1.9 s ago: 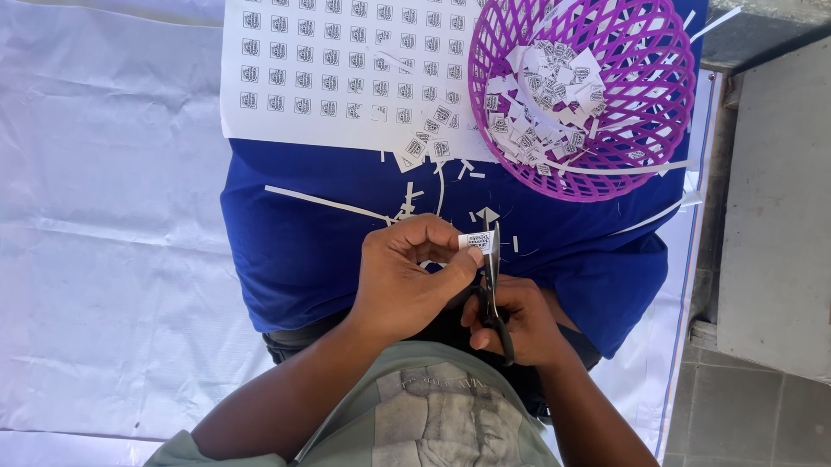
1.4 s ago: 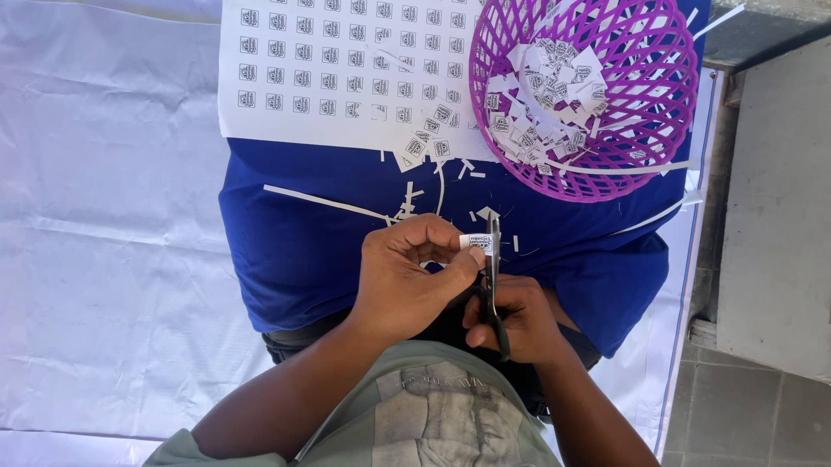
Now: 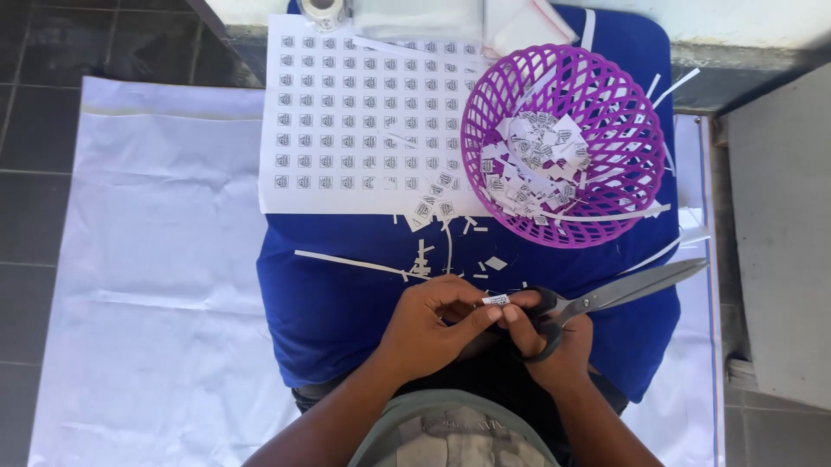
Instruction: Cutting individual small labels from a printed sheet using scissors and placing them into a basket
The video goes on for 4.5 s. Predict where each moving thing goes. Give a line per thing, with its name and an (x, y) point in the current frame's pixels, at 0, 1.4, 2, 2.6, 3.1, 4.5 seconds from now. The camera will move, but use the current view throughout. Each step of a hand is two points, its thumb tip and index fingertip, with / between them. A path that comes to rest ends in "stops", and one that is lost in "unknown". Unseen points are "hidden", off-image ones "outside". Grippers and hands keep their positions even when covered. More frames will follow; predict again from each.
black-handled scissors: (584, 304) (497, 315) (500, 311) (500, 306) (496, 310) (623, 275)
small printed paper label: (496, 300) (494, 263) (499, 262) (492, 260) (492, 256) (505, 275)
left hand: (493, 317)/(491, 312) (481, 281)/(484, 277) (484, 282)/(487, 278) (482, 282)/(484, 278) (481, 277)/(483, 276) (494, 292)/(491, 277)
right hand: (510, 314)/(507, 306) (463, 385)/(471, 353) (465, 375)/(471, 351) (456, 365)/(468, 352) (468, 380)/(476, 354) (517, 301)/(511, 286)

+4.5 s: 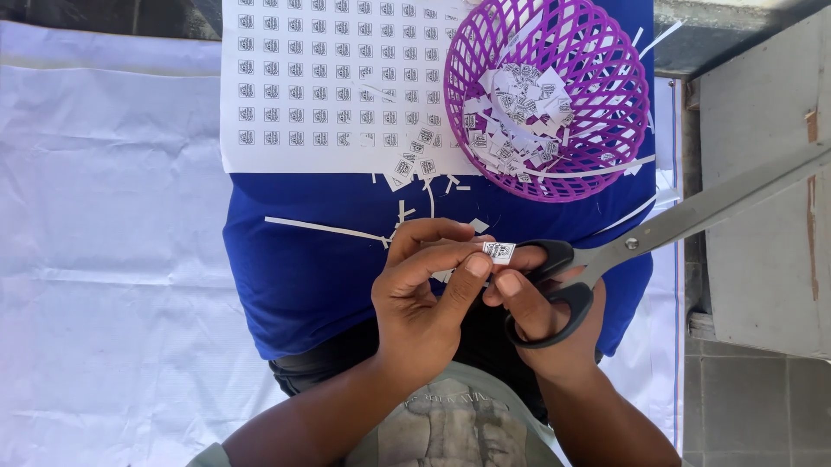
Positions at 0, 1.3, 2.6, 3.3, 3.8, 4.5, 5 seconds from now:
black-handled scissors: (621, 249) (504, 289) (498, 294) (566, 270) (539, 275) (528, 272) (480, 267)
small printed paper label: (497, 252) (479, 231) (480, 251) (481, 174) hidden hidden hidden
small printed paper label: (401, 171) (401, 171) (401, 171) hidden hidden (408, 188) (419, 182)
left hand: (486, 270)/(483, 255) (470, 243)/(462, 245) (478, 262)/(463, 255) (469, 180)/(469, 181) (477, 114)/(471, 97) (397, 200)/(394, 175) (411, 191)/(406, 185)
right hand: (509, 279)/(502, 263) (490, 364)/(490, 328) (476, 358)/(490, 346) (521, 276)/(515, 296) (498, 284)/(504, 297) (491, 281)/(499, 291) (458, 293)/(468, 293)

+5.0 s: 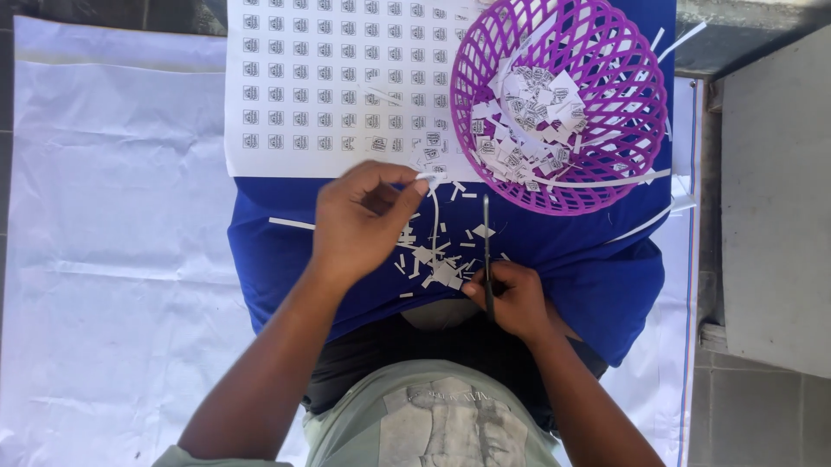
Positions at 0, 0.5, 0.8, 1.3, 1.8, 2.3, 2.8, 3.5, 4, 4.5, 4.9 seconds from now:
black-handled scissors: (488, 263) (471, 289) (471, 289) (474, 293) (482, 296) (483, 296) (486, 299) (508, 280) (491, 289) stops
small printed paper label: (427, 178) (451, 215) (455, 221) (459, 227) (460, 229) (464, 233) (465, 238) (486, 266) (481, 214) (481, 223) (478, 225)
left hand: (420, 187)/(416, 181) (435, 223)/(432, 214) (443, 234)/(435, 219) (446, 242)/(437, 229) (450, 246)/(440, 234) (457, 255)/(444, 239) (457, 255)/(444, 239) (476, 270)/(468, 260) (471, 238)/(451, 205) (472, 243)/(448, 214) (471, 247)/(447, 218)
right hand: (466, 289)/(475, 289) (448, 342)/(446, 326) (450, 347)/(447, 332) (448, 349)/(449, 337) (459, 356)/(459, 340) (459, 358)/(460, 342) (459, 361)/(461, 341) (468, 334)/(480, 322) (456, 349)/(459, 326) (456, 347)/(467, 335) (455, 349)/(468, 335)

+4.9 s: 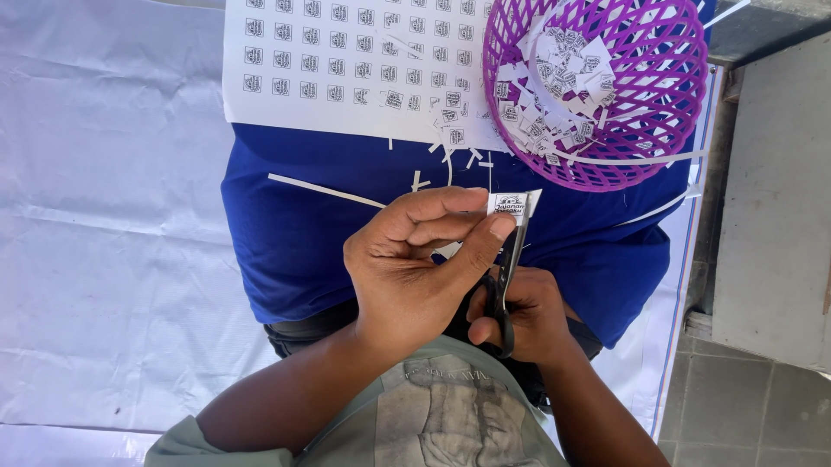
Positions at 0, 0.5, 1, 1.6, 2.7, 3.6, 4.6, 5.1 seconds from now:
small printed paper label: (510, 208) (496, 211) (496, 204) (506, 193) (517, 210) (501, 202) (507, 214) (507, 224)
left hand: (499, 232)/(476, 198) (493, 226)/(491, 180) (481, 222)/(466, 201) (486, 217)/(476, 191) (504, 233)/(498, 213) (490, 219)/(481, 203) (494, 236)/(485, 226) (495, 240)/(488, 232)
right hand: (468, 338)/(478, 321) (469, 336)/(477, 319) (468, 330)/(469, 306) (459, 336)/(461, 310) (462, 323)/(483, 317) (476, 326)/(480, 309) (485, 341)/(483, 313) (494, 349)/(484, 322)

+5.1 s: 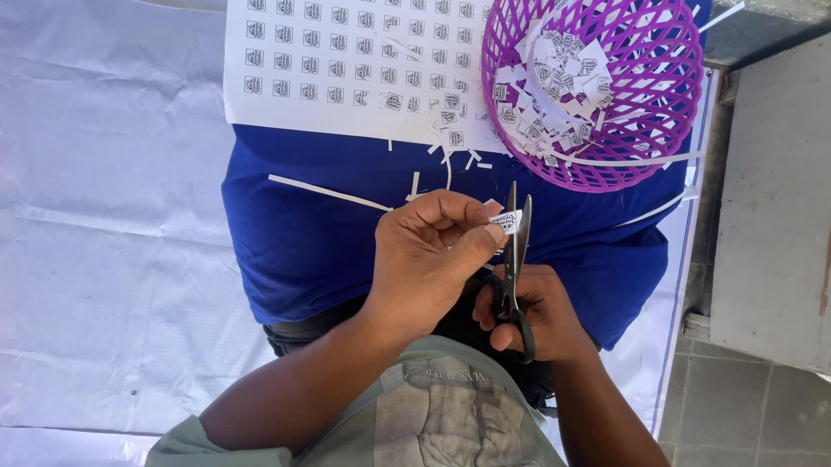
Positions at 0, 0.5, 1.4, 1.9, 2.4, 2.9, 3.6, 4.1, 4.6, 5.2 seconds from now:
black-handled scissors: (512, 275) (511, 275) (531, 258) (489, 294) (479, 295) (488, 278) (505, 289) stops
small printed paper label: (506, 222) (503, 224) (519, 174) hidden hidden hidden hidden hidden hidden hidden
small printed paper label: (392, 101) (392, 101) (392, 101) (392, 116) (393, 128) (475, 192) (509, 228) (508, 229) (511, 229) (515, 233)
left hand: (494, 239)/(488, 230) (491, 240)/(486, 230) (505, 184)/(505, 166) (472, 58)/(479, 24) (380, 141)/(381, 117) (451, 190)/(462, 176) (484, 231)/(490, 207) (489, 232)/(487, 209) (492, 233)/(489, 208) (496, 235)/(492, 210)
right hand: (493, 347)/(484, 320) (499, 349)/(485, 324) (499, 313)/(493, 308) (466, 310)/(475, 308) (460, 308)/(472, 308) (465, 326)/(464, 309) (482, 352)/(480, 333) (484, 350)/(483, 331) (485, 357)/(483, 334) (485, 357)/(486, 336)

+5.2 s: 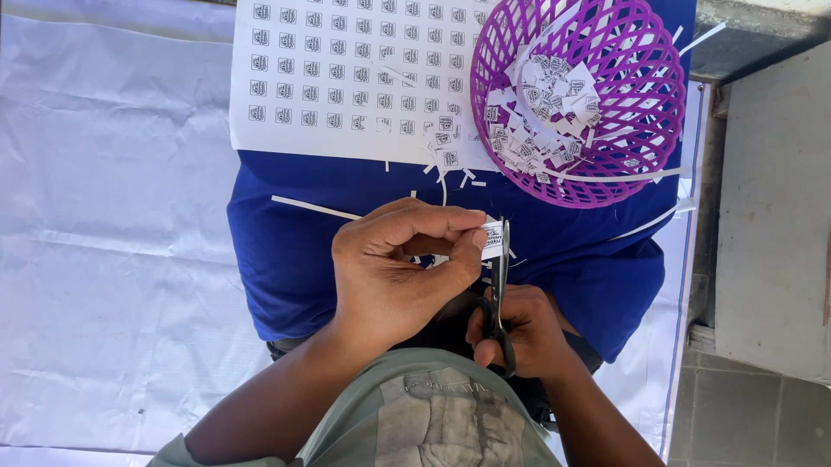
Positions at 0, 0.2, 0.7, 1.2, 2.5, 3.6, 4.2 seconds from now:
small printed paper label: (492, 240) (492, 240) (489, 243) (489, 242) (479, 213) (495, 239) (492, 238)
left hand: (478, 243)/(473, 218) (478, 243)/(473, 218) (477, 244)/(471, 220) (474, 245)/(467, 223) (458, 221)/(446, 208) (487, 249)/(475, 228) (485, 250)/(475, 232)
right hand: (473, 363)/(477, 343) (472, 363)/(476, 345) (473, 366)/(476, 344) (471, 364)/(475, 342) (462, 344)/(465, 323) (481, 372)/(474, 337) (478, 364)/(477, 340)

